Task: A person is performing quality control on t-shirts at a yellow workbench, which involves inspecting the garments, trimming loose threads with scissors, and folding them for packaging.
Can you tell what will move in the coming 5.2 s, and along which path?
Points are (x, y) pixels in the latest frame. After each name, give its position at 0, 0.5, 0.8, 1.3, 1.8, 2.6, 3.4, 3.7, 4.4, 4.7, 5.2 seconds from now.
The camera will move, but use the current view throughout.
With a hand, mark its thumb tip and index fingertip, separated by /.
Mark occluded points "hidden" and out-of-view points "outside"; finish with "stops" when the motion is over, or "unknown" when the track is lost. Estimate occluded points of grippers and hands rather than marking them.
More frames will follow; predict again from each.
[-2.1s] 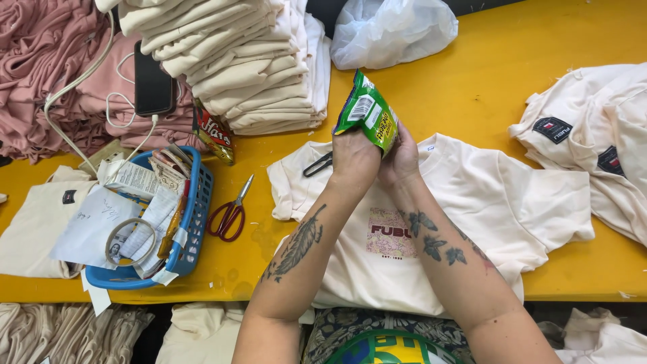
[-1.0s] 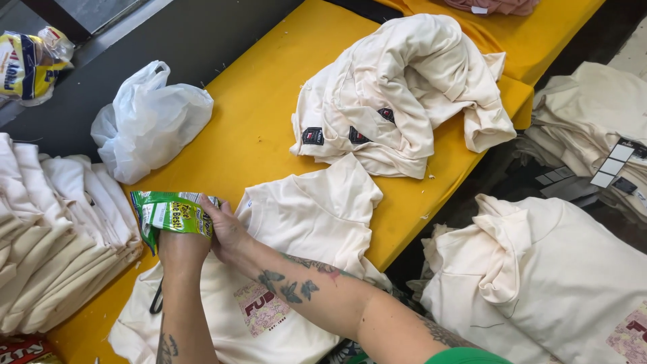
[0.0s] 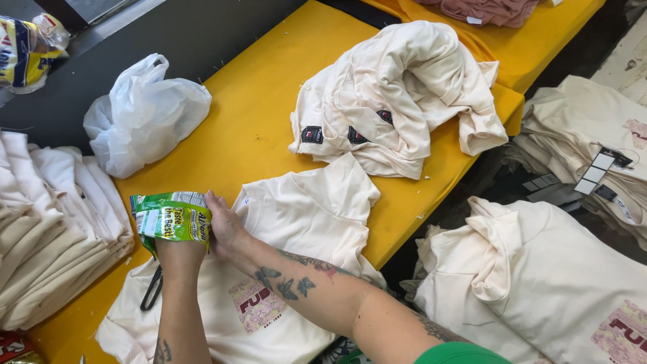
green snack bag: (172, 218) (172, 217) (175, 212) (180, 211) (181, 208) (191, 189) (206, 183) (207, 184) (209, 179) (190, 186) (130, 191)
left hand: (215, 215)/(206, 205) (210, 215)/(202, 208) (196, 216)/(191, 210) (190, 218)/(183, 213) (198, 218)/(191, 218) (180, 231)/(170, 224) outside outside/(273, 351) (187, 221)/(186, 201) (156, 217)/(153, 195) (124, 296)/(104, 278)
right hand: (209, 190)/(204, 203) (209, 188)/(202, 199) (204, 187)/(195, 194) (202, 188)/(203, 193) (202, 187)/(198, 194) (213, 180)/(200, 186) (207, 177)/(193, 185) (213, 180)/(197, 186) (213, 182)/(195, 187) (218, 181)/(202, 185) (223, 159)/(217, 165)

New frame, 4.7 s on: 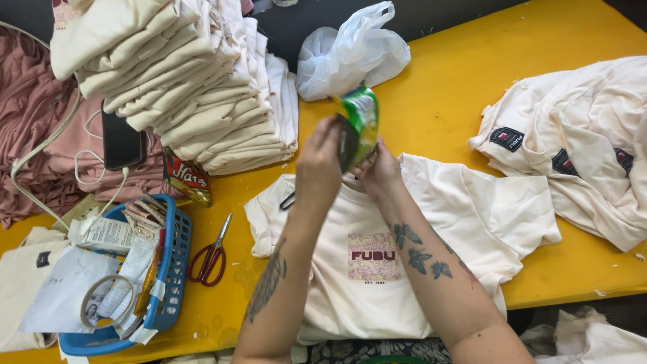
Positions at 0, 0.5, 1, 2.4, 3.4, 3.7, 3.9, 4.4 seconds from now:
green snack bag: (356, 127) (308, 108) stops
cream FUBU t-shirt: (382, 251) (382, 251) (382, 251) (382, 251) (357, 261) (345, 262) (372, 277) (367, 263)
black thread snips: (288, 201) (288, 201) (288, 201) (273, 205) (378, 285) (402, 266) (369, 250) (218, 232)
left hand: (331, 140)/(339, 120) (277, 186)/(271, 165) outside (294, 207)/(291, 206) (389, 282)/(398, 275) (411, 274)/(398, 241) (382, 259)/(368, 231) (250, 229)/(234, 220)
right hand: (379, 134)/(362, 131) (399, 117)/(390, 119) (367, 148)/(368, 146) (470, 263)/(467, 241) (478, 246)/(472, 247) (453, 271)/(464, 256) (437, 304)/(444, 288) (398, 266)/(395, 241)

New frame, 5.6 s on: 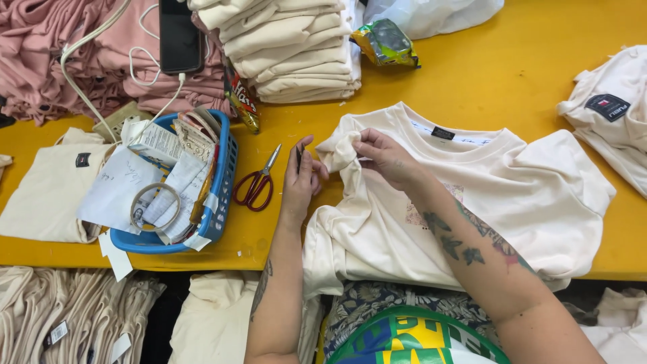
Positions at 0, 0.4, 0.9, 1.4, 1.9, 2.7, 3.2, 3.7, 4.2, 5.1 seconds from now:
cream FUBU t-shirt: (445, 197) (451, 201) (451, 201) (453, 203) (453, 203) (455, 202) (456, 206) (446, 210) (431, 222) (416, 169)
black thread snips: (299, 158) (328, 160) (345, 164) (349, 168) (344, 165) (304, 165) (306, 205) (324, 177) (239, 151) outside
left hand: (306, 151)/(314, 139) (335, 165)/(331, 141) (346, 172)/(349, 151) (348, 175)/(353, 156) (341, 172)/(347, 156) (324, 170)/(315, 144) (331, 200)/(332, 193) (332, 170)/(339, 162) (251, 147)/(245, 132) outside
right hand: (350, 146)/(352, 145) (368, 143)/(368, 137) (363, 151)/(361, 143) (360, 153)/(358, 145) (361, 154)/(359, 147) (384, 196)/(381, 167) (389, 218)/(386, 188) (375, 254)/(376, 235) (496, 168)/(517, 140) (628, 32)/outside

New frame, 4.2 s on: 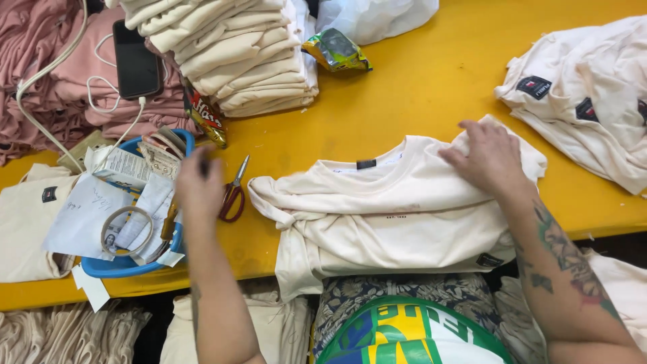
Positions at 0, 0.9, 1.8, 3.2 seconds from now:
cream FUBU t-shirt: (396, 210) (365, 159) (384, 132) (381, 138)
black thread snips: (204, 165) (141, 7) (221, 98) (256, 195)
left hand: (216, 159)/(208, 146) (153, 1)/outside (236, 98)/(229, 87) (274, 199)/(267, 199)
right hand: (445, 152)/(460, 125) (529, 20)/(576, 2) (532, 77)/(548, 55) (502, 182)/(515, 163)

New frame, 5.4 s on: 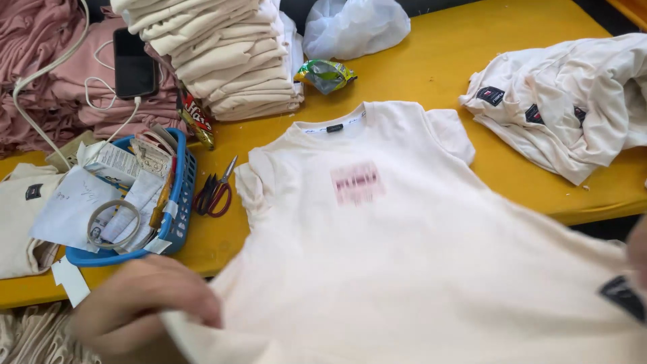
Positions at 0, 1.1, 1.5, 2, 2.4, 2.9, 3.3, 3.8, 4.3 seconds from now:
cream FUBU t-shirt: (374, 238) (366, 211) (362, 208) (364, 207) (359, 208) (359, 207) (355, 210) (356, 214) (359, 216)
black thread snips: (206, 193) (206, 193) (206, 193) (206, 193) (206, 193) (206, 193) (206, 193) (207, 183) (319, 165)
left hand: (174, 318)/(211, 304) (360, 156)/(360, 168) (315, 143)/(316, 138) (319, 140)/(317, 130) (337, 151)/(341, 148) (338, 154)/(338, 153) (318, 160)/(319, 157) (201, 201)/(198, 187) (328, 175)/(323, 156)
right hand: (637, 275)/(611, 265) (368, 131)/(382, 113) (387, 117)/(385, 123) (377, 138)/(376, 143) (350, 148)/(346, 149) (344, 154)/(341, 155) (336, 157)/(334, 159) (336, 166)/(334, 161) (345, 159)/(344, 147)

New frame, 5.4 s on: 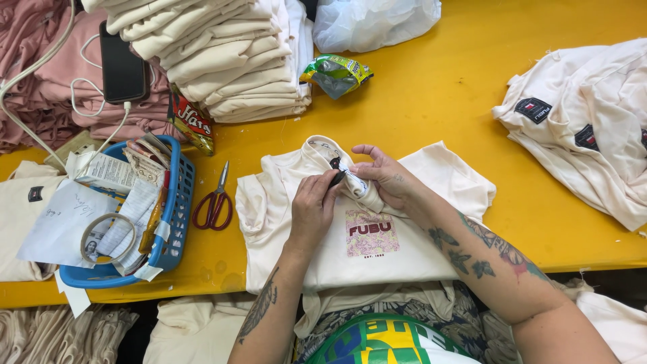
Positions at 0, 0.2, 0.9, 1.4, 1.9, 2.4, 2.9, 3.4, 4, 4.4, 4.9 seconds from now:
black thread snips: (337, 179) (340, 180) (324, 188) (321, 191) (318, 194) (327, 193) (321, 194) (325, 202) (339, 182) (339, 181) (322, 194)
left hand: (339, 184)/(338, 169) (340, 185)/(339, 169) (342, 185)/(334, 172) (370, 238)/(373, 243) (335, 184)/(337, 180) (336, 188)/(336, 185) (333, 186)/(336, 182) (345, 194)/(346, 192) (341, 186)/(338, 176) (339, 184)/(339, 175) (335, 184)/(334, 179)
right hand: (352, 171)/(355, 151) (351, 172)/(354, 151) (349, 173)/(351, 152) (347, 176)/(346, 154) (343, 178)/(340, 154) (342, 181)/(339, 151) (342, 181)/(339, 148) (346, 178)/(345, 147) stops

